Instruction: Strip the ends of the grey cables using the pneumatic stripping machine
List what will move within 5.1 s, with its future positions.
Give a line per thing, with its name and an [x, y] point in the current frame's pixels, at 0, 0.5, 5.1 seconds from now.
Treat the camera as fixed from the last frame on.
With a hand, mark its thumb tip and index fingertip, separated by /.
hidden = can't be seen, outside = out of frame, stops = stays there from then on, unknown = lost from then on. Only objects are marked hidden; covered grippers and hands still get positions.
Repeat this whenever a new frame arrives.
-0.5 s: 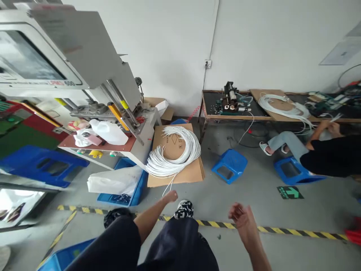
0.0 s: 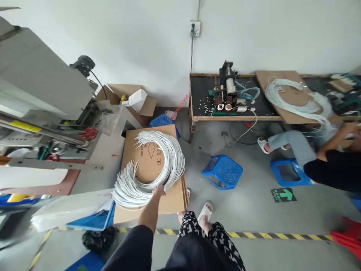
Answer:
left hand: [168, 190]/[166, 186] [158, 147]/[154, 146] [237, 134]/[236, 137]

